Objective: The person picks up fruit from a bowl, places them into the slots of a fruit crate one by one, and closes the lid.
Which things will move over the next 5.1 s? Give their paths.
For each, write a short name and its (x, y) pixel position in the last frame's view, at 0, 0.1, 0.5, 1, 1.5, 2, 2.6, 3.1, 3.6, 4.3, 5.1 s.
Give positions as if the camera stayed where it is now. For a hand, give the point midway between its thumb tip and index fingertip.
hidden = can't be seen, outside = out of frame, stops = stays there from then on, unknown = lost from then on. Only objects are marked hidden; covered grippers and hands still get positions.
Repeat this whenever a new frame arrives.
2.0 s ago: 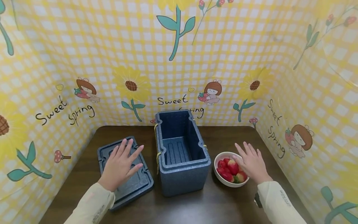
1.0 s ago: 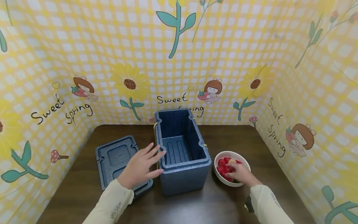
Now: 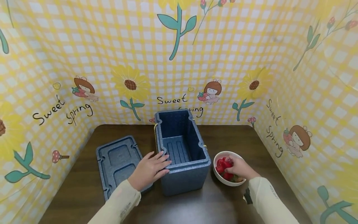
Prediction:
red strawberry: (228, 161) (229, 160) (225, 148) (218, 130) (202, 117) (188, 114) (181, 114) (174, 119) (172, 127) (170, 133) (167, 139)
right hand: (218, 166) (218, 162) (216, 148) (209, 130) (195, 118) (182, 115) (176, 115) (169, 119) (167, 128) (165, 134) (166, 120)

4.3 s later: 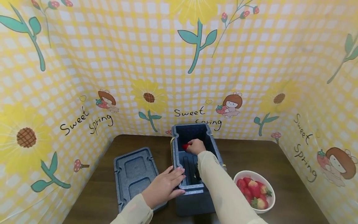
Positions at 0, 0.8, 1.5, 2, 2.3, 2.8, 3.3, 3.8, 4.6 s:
red strawberry: (187, 147) (185, 155) stops
right hand: (182, 146) (183, 133) (240, 146) (241, 156) (241, 166) (243, 181) (242, 187) stops

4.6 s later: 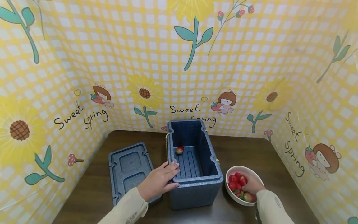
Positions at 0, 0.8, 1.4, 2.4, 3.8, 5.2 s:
red strawberry with pale top: (243, 180) (247, 161) (240, 145) (227, 130) (193, 120) (184, 133)
right hand: (233, 183) (239, 160) (233, 145) (219, 128) (185, 118) (178, 133)

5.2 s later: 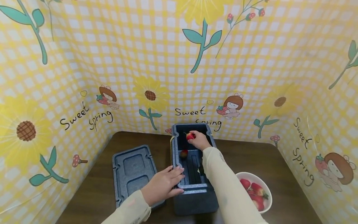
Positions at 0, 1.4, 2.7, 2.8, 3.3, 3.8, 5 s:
red strawberry with pale top: (190, 137) (188, 142) (192, 153) stops
right hand: (184, 136) (182, 141) (183, 133) (185, 130) (212, 133) (237, 164) (230, 188)

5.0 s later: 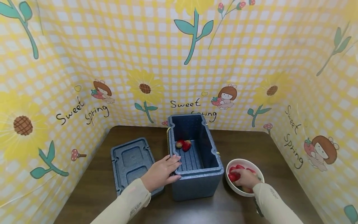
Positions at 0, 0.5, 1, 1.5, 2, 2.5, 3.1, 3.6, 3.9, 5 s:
round red strawberry: (233, 177) (233, 177) (233, 176) (235, 173) (236, 166) (234, 155) (233, 147) (225, 135) (216, 127) (200, 115)
right hand: (225, 178) (224, 179) (224, 177) (225, 174) (227, 166) (224, 155) (223, 148) (216, 136) (208, 128) (192, 117)

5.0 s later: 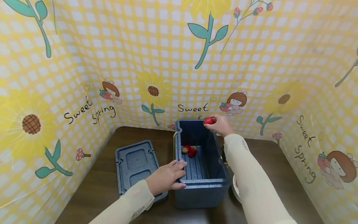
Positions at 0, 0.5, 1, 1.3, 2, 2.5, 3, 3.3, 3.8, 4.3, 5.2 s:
round red strawberry: (209, 121) (201, 117) (196, 117) (193, 124) (191, 128) (192, 131) (192, 133) (191, 134) (188, 142) (185, 156) (185, 156)
right hand: (200, 122) (192, 117) (186, 118) (184, 124) (183, 127) (185, 130) (185, 132) (185, 133) (185, 130) (195, 120) (246, 170)

